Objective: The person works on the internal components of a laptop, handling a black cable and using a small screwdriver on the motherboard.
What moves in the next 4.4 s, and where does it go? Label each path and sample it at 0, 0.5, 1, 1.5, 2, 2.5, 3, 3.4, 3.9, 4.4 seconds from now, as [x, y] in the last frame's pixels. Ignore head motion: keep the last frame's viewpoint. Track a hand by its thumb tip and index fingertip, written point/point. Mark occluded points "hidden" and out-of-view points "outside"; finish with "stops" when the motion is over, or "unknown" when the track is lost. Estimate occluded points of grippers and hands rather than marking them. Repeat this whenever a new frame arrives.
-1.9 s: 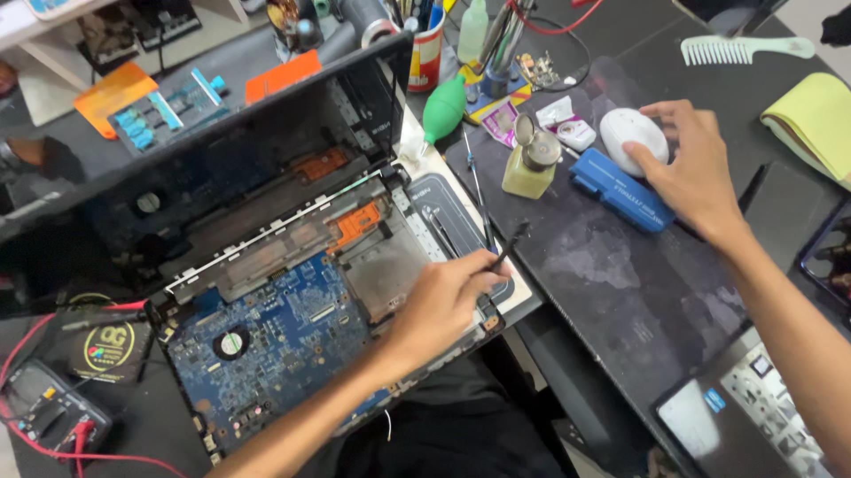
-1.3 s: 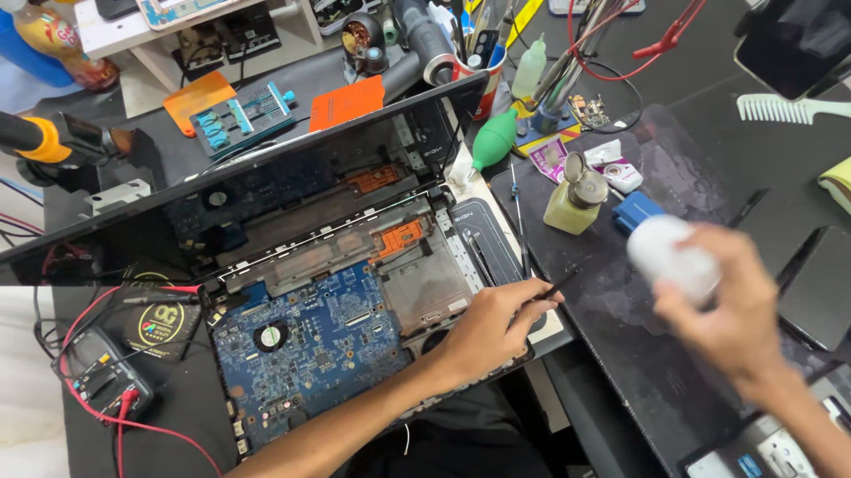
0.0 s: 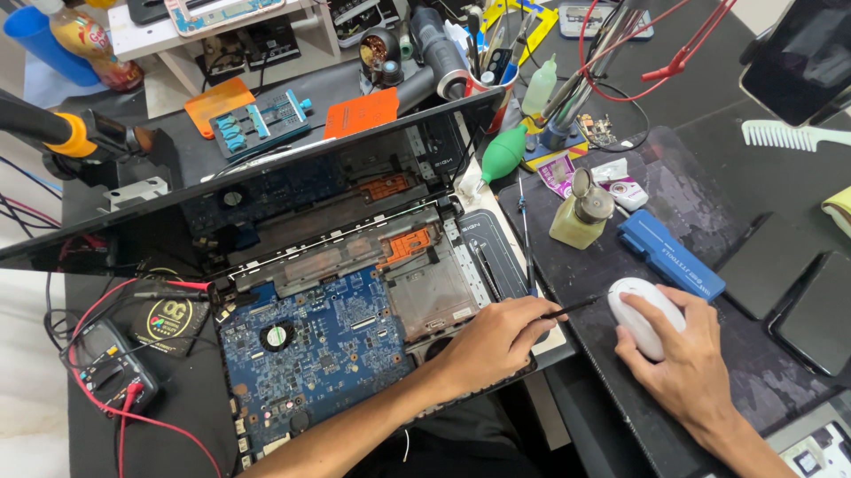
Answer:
white computer mouse: [645, 316] [643, 318] [637, 322] [640, 322] [637, 324] [596, 343] hidden hidden hidden hidden
thin black pry tool: [565, 309] [566, 308] [565, 311] [569, 309] [565, 310] [551, 324] [380, 317] [263, 312] [278, 305] [284, 309]
black display cable: [249, 295] [249, 295] [249, 295] [249, 295] [249, 295] [249, 295] [254, 305] [257, 312] [262, 306] [263, 308]
left hand: [554, 324]/[558, 313] [555, 322]/[556, 311] [553, 325]/[559, 314] [549, 328]/[555, 316] [551, 326]/[557, 312] [497, 360]/[500, 340] [221, 348]/[212, 326] [217, 329]/[206, 322] [208, 316]/[205, 313] [213, 314]/[211, 313]
right hand: [622, 337]/[627, 297] [622, 340]/[623, 300] [620, 342]/[646, 298] [618, 342]/[629, 296] [619, 340]/[633, 293] [552, 347]/[571, 294] [328, 320]/[326, 319] [255, 332]/[248, 305] [272, 318]/[254, 303] [276, 319]/[258, 303]

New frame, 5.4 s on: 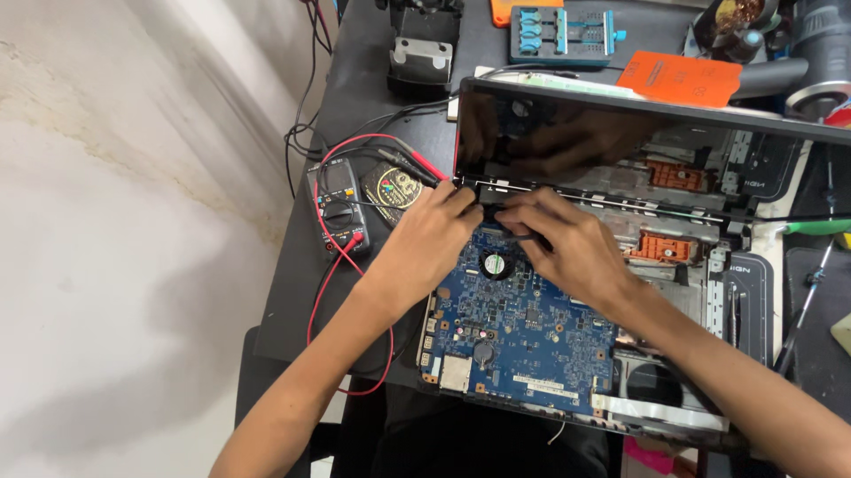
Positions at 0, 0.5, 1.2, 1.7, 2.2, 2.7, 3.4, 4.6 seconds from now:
thin black pry tool: [524, 236] [521, 232] [522, 238] [523, 221] [527, 221] [522, 228] [522, 263] [528, 238]
left hand: [461, 234]/[475, 214] [457, 231]/[483, 210] [470, 225]/[479, 204] [481, 214]/[479, 200] [480, 219]/[481, 211] [463, 246]/[479, 221] stops
right hand: [520, 236]/[505, 218] [530, 236]/[504, 215] [519, 233]/[505, 213] [517, 227]/[502, 203] [518, 235]/[505, 213] [521, 254]/[501, 229] [527, 263]/[505, 229] [541, 246]/[507, 231]

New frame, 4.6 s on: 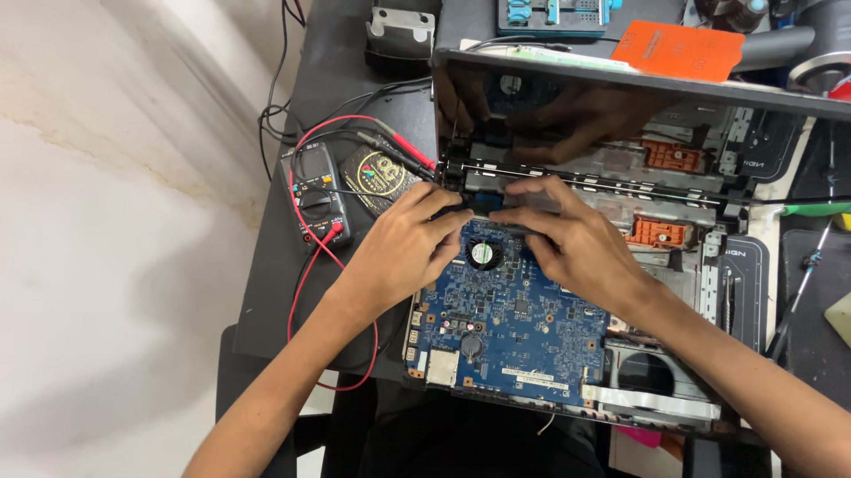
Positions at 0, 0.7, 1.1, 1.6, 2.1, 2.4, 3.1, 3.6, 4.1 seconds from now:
thin black pry tool: [519, 228] [517, 221] [514, 222] [515, 220] [518, 221] [519, 222] [518, 219] [517, 214] [510, 212]
right hand: [532, 237]/[496, 222] [523, 234]/[502, 211] [520, 237]/[498, 213] [519, 233]/[501, 209] stops

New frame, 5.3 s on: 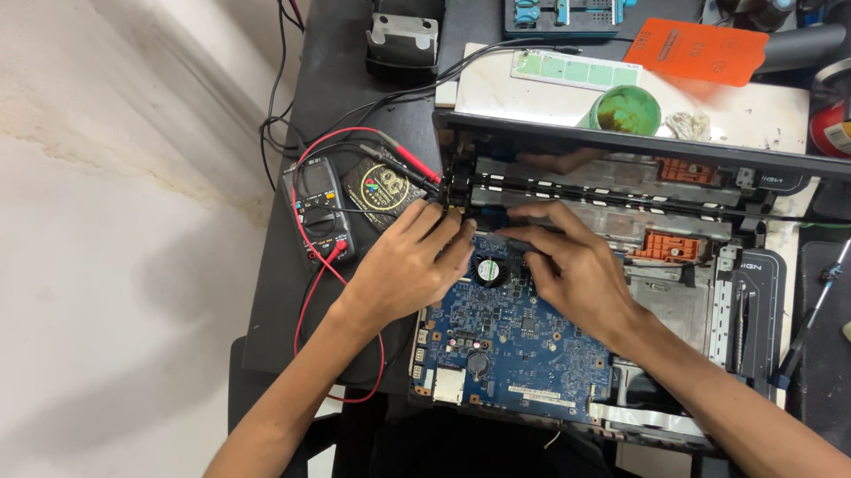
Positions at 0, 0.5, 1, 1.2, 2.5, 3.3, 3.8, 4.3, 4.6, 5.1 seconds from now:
right hand: [534, 256]/[506, 232] [538, 253]/[512, 226] [537, 255]/[509, 228] [537, 255]/[509, 228] [535, 252]/[506, 227] [537, 253]/[511, 227] [535, 252]/[505, 226] [520, 242]/[505, 218] [515, 248]/[504, 225] [521, 253]/[510, 233]

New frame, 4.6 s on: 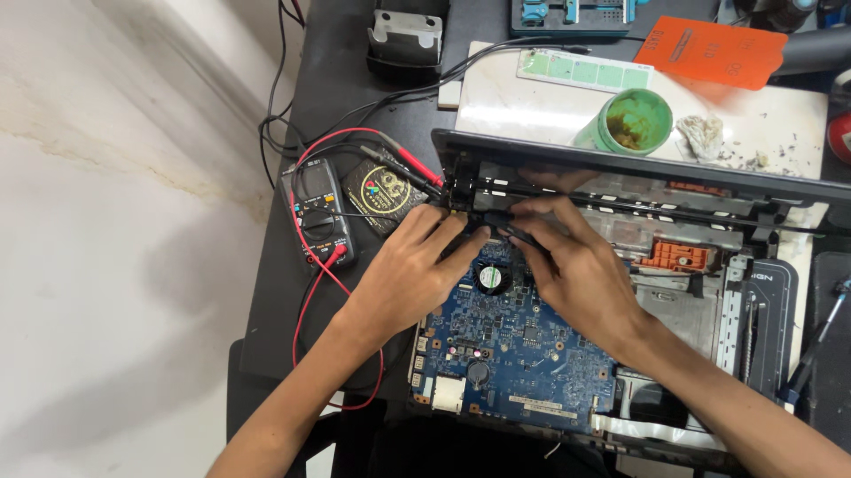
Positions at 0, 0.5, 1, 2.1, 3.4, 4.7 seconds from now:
thin black pry tool: [521, 235] [529, 243] [532, 255] [529, 233] [533, 255] [523, 240]
left hand: [454, 263]/[482, 227] [464, 262]/[481, 230] [459, 245]/[468, 226] [453, 252]/[473, 227] [456, 263]/[468, 228] [469, 258]/[472, 237]
right hand: [522, 247]/[511, 224] [528, 252]/[517, 231] [528, 261]/[499, 236] [543, 248]/[512, 220] [540, 264]/[502, 236] [538, 256]/[513, 231]

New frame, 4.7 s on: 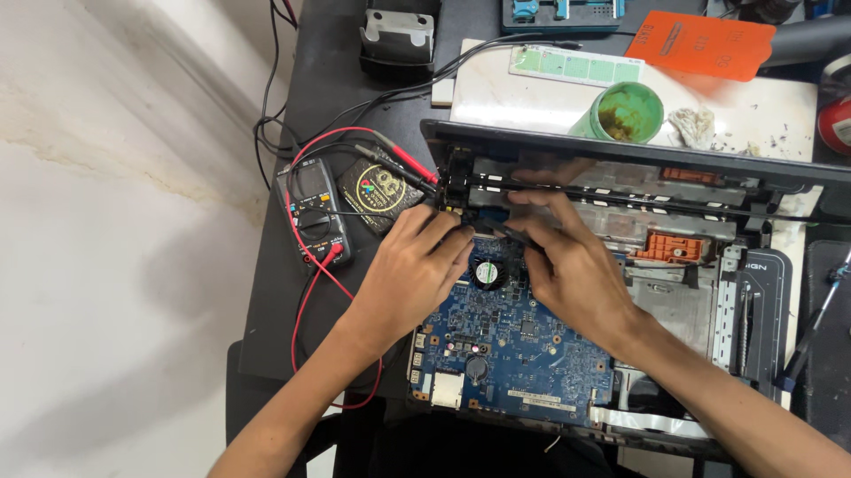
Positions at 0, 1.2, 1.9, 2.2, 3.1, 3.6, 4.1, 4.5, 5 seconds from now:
thin black pry tool: [520, 238] [520, 228] [517, 228] [515, 229] [541, 235] [585, 261] [591, 277] [591, 276] [588, 268]
laptop screen lid: [625, 162] [625, 162] [625, 162] [625, 162] [618, 177] [614, 218] [612, 227] [609, 225] [605, 218]
left hand: [467, 257]/[469, 235] [467, 250]/[471, 231] [464, 257]/[467, 223] [466, 255]/[467, 223] [459, 257]/[478, 227] [461, 257]/[483, 215] [467, 251]/[480, 229] [453, 242]/[463, 230] [455, 235]/[461, 221]
right hand: [536, 253]/[510, 229] [542, 248]/[511, 219] [542, 252]/[515, 220] [543, 252]/[513, 222] [544, 247]/[513, 225] [559, 254]/[547, 237] [558, 267]/[559, 265] [559, 265]/[557, 255] [559, 259]/[556, 246]

